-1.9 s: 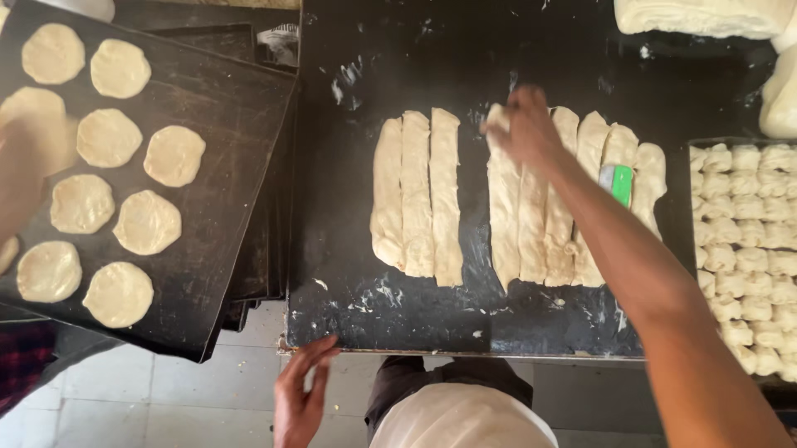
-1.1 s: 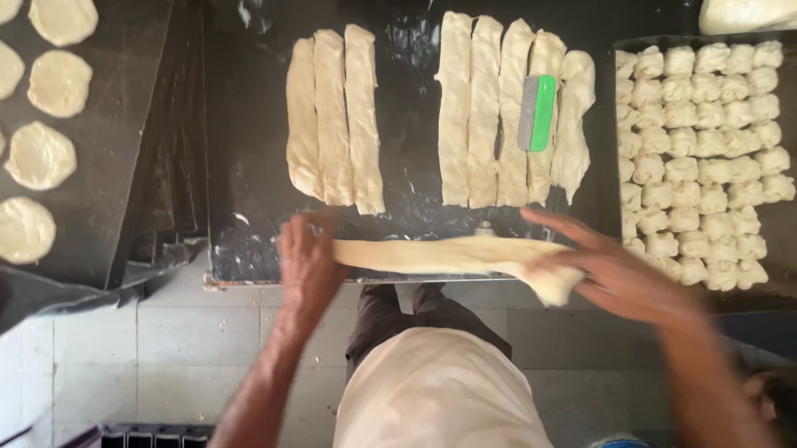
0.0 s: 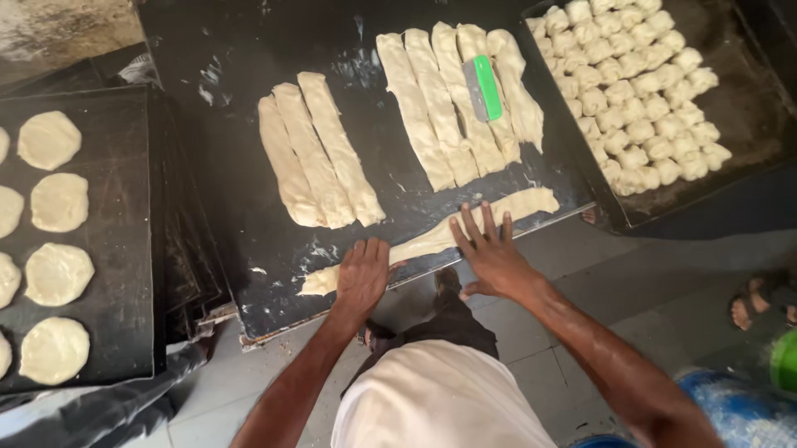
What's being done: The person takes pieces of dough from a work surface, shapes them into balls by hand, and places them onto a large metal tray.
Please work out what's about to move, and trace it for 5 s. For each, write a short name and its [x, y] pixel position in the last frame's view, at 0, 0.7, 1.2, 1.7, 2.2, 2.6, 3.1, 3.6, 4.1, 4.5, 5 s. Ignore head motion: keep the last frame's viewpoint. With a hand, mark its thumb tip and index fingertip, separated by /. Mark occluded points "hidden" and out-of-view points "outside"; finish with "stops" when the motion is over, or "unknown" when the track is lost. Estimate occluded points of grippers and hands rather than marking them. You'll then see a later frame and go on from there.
green-handled dough scraper: [483, 88] [483, 88] [448, 77] [264, 258] [350, 248] [415, 214] [476, 186] [545, 175] [458, 95] stops
long dough strip: [430, 240] [372, 262] [368, 267] [368, 267] [368, 267] [368, 267] hidden hidden hidden hidden hidden
small dough piece: hidden hidden hidden [258, 308] [264, 301] [301, 316] [352, 284] [370, 272] [404, 247] [401, 234] [399, 234]
left hand: [406, 264]/[383, 254] [304, 333]/[285, 288] [298, 326]/[283, 290] [272, 332]/[209, 303] [274, 303]/[261, 289] [312, 329]/[299, 307] [369, 283]/[356, 272] [371, 278]/[368, 258] [410, 251]/[411, 237] [405, 239]/[407, 227] [395, 259]/[380, 200]
right hand: [464, 301]/[454, 221] [304, 377]/[292, 310] [433, 91]/[447, 51] [270, 280]/[255, 254] [345, 271]/[345, 243] [404, 230]/[407, 205] [464, 199]/[472, 173] [532, 188]/[548, 159] [522, 195]/[513, 171] [473, 166]/[475, 140] [416, 236]/[408, 206]

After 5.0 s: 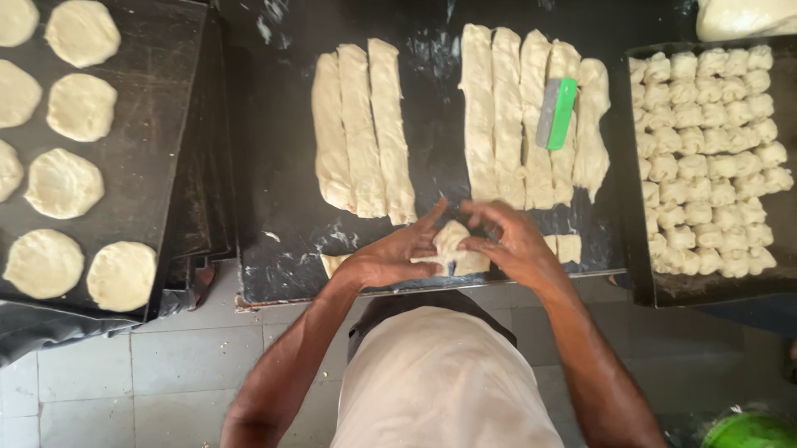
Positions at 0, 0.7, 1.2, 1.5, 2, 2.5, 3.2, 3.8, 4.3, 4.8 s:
small dough piece: [450, 240] [425, 235] [515, 226] [612, 234] [793, 171] hidden hidden hidden hidden hidden
small dough piece: hidden hidden hidden hidden hidden [448, 177] [455, 184] [478, 225] [583, 222] outside
left hand: [441, 267]/[442, 201] [424, 255]/[424, 214] [505, 237]/[502, 224] [587, 236]/[604, 220] [559, 198]/[564, 174] [443, 164]/[453, 173] [452, 185]/[455, 165] [480, 231]/[499, 215] [592, 224]/[601, 220] [638, 189]/[655, 177]
right hand: [465, 247]/[465, 213] [440, 238]/[437, 225] [527, 238]/[526, 220] [613, 236]/[619, 216] [762, 198]/[795, 180] [516, 220]/[521, 207] [474, 224]/[474, 205] [502, 236]/[512, 211] [593, 253]/[603, 231] outside

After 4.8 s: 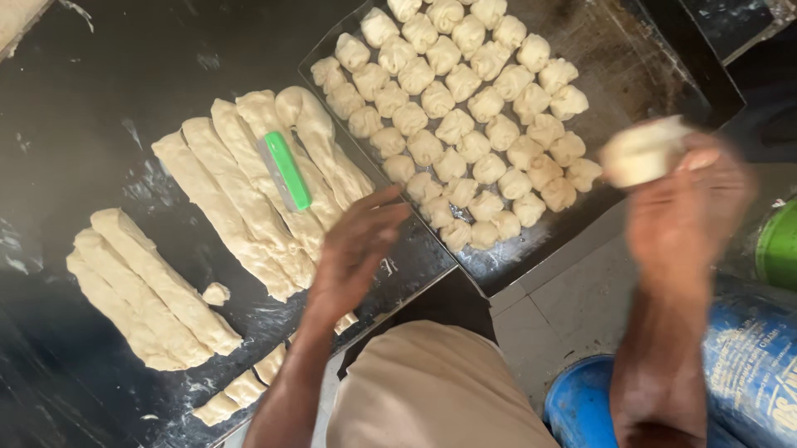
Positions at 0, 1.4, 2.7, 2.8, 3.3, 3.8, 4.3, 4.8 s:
small dough piece: [645, 152] [570, 131] [570, 131] [570, 131] [570, 131] [570, 131] hidden hidden
small dough piece: hidden [238, 293] [295, 328] [300, 313] [390, 280] [676, 175] hidden hidden
small dough piece: [271, 365] [271, 365] [271, 365] [271, 365] [271, 365] [276, 351] [281, 337] [194, 378]
left hand: [390, 237]/[399, 213] [242, 302]/[232, 285] [294, 341]/[290, 316] [305, 334]/[303, 303] [379, 290]/[395, 266] [313, 283]/[314, 257] [268, 348]/[268, 330] [189, 397]/[193, 371]
right hand: [668, 156]/[639, 154] [295, 339]/[272, 331] [329, 420]/[318, 423] [340, 352]/[323, 305] [391, 296]/[388, 269] [715, 173]/[680, 160] [417, 196]/[417, 191] [236, 343]/[232, 339]

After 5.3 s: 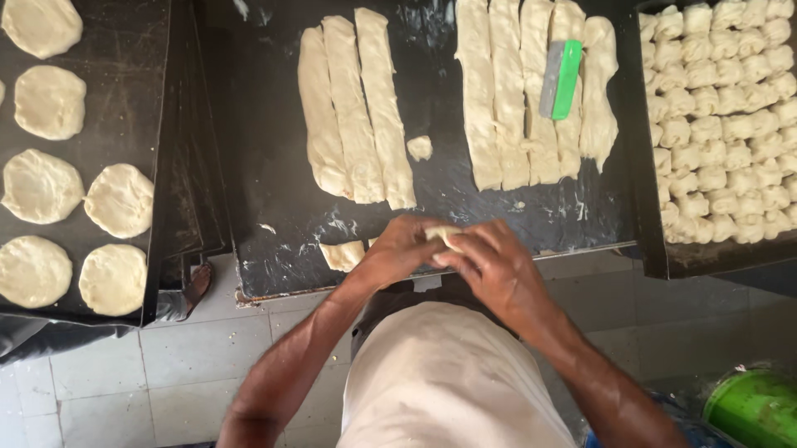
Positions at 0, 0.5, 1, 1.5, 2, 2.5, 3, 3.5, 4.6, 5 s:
small dough piece: [442, 239] [480, 232] [549, 225] [695, 139] outside stops
small dough piece: [389, 253] [389, 253] [389, 253] [389, 253] [389, 253] [391, 223] [350, 230] [386, 225] [484, 222] [581, 188]
left hand: [446, 245]/[458, 228] [478, 252]/[486, 216] [540, 223]/[544, 203] [625, 170]/[637, 131] [419, 179]/[416, 170] [383, 237]/[381, 218] [357, 237]/[353, 215] [380, 228]/[388, 209] [481, 224]/[487, 208] [552, 199]/[576, 189]
right hand: [448, 264]/[451, 233] [493, 241]/[488, 223] [564, 231]/[561, 203] [713, 150]/[704, 137] outside [602, 81]/[591, 67] [500, 125]/[489, 108] [529, 147]/[519, 130] [499, 219]/[489, 208] [566, 203]/[577, 177]

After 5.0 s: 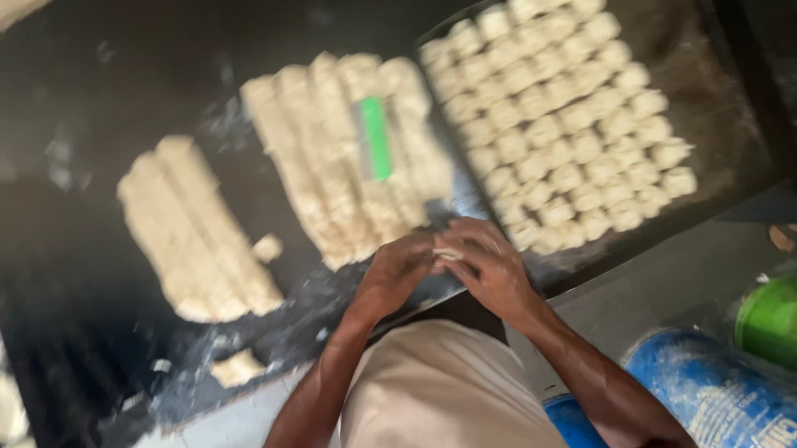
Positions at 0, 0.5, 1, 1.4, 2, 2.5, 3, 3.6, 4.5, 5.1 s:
long dough strip: [291, 174] [291, 174] [291, 174] [291, 174] [291, 174] [291, 174] [291, 174] [291, 174] [304, 214] [341, 333]
small dough piece: [447, 254] outside hidden hidden hidden [618, 8] stops
small dough piece: [237, 368] [237, 368] [261, 373] [225, 360] [258, 358] [321, 337] [485, 254] [637, 34] stops
tiny dough scrap: [267, 248] [267, 248] [267, 248] [311, 249] hidden hidden hidden hidden hidden hidden
left hand: [431, 265]/[454, 246] [344, 253]/[348, 238] [260, 389]/[247, 374] [228, 372]/[229, 344] [289, 348]/[307, 306] [342, 335]/[345, 294] [452, 265]/[462, 240] [257, 344]/[247, 327] [312, 301]/[263, 257] [311, 364]/[254, 325]
right hand: [445, 267]/[442, 241] [745, 10]/[760, 2] [473, 80]/[475, 67] [323, 255]/[318, 251] [301, 364]/[282, 343] [352, 316]/[342, 307] [488, 246]/[475, 231] [604, 59]/[667, 17] [284, 209]/[288, 170] [459, 298]/[426, 280]

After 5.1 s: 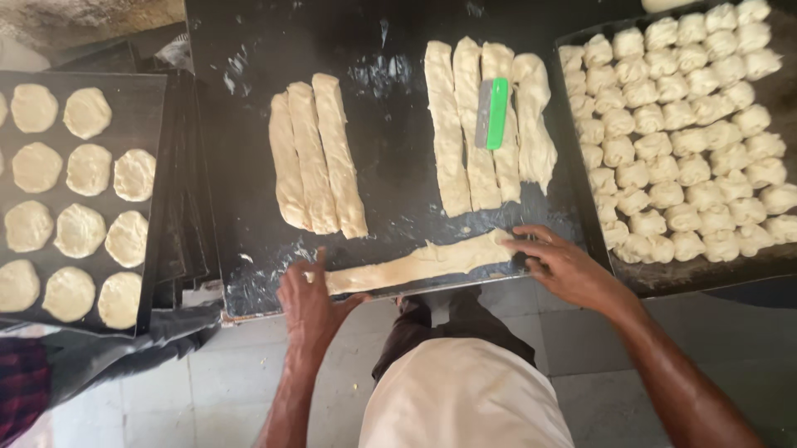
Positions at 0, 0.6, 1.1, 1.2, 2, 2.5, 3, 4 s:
green-handled dough scraper: [492, 113] [492, 113] [492, 113] [492, 113] [431, 70] [222, 248] [316, 247] [487, 210]
long dough strip: [417, 264] [411, 268] [353, 266] [346, 268] [323, 276] [323, 276] [323, 276] hidden
small dough piece: hidden hidden hidden hidden hidden [257, 275] [241, 270] [303, 268]
left hand: [371, 297]/[332, 245] [413, 283]/[389, 252] [322, 281]/[320, 262] [307, 286]/[305, 260] [282, 296]/[269, 262] [262, 305]/[233, 270] [249, 280]/[241, 255] [316, 282]/[316, 257]
right hand: [530, 268]/[502, 243] [467, 306]/[502, 229] [328, 334]/[353, 260] [300, 339]/[326, 265] [434, 90]/[450, 47] [258, 257]/[251, 231] [336, 254]/[336, 228] [484, 234]/[501, 204]

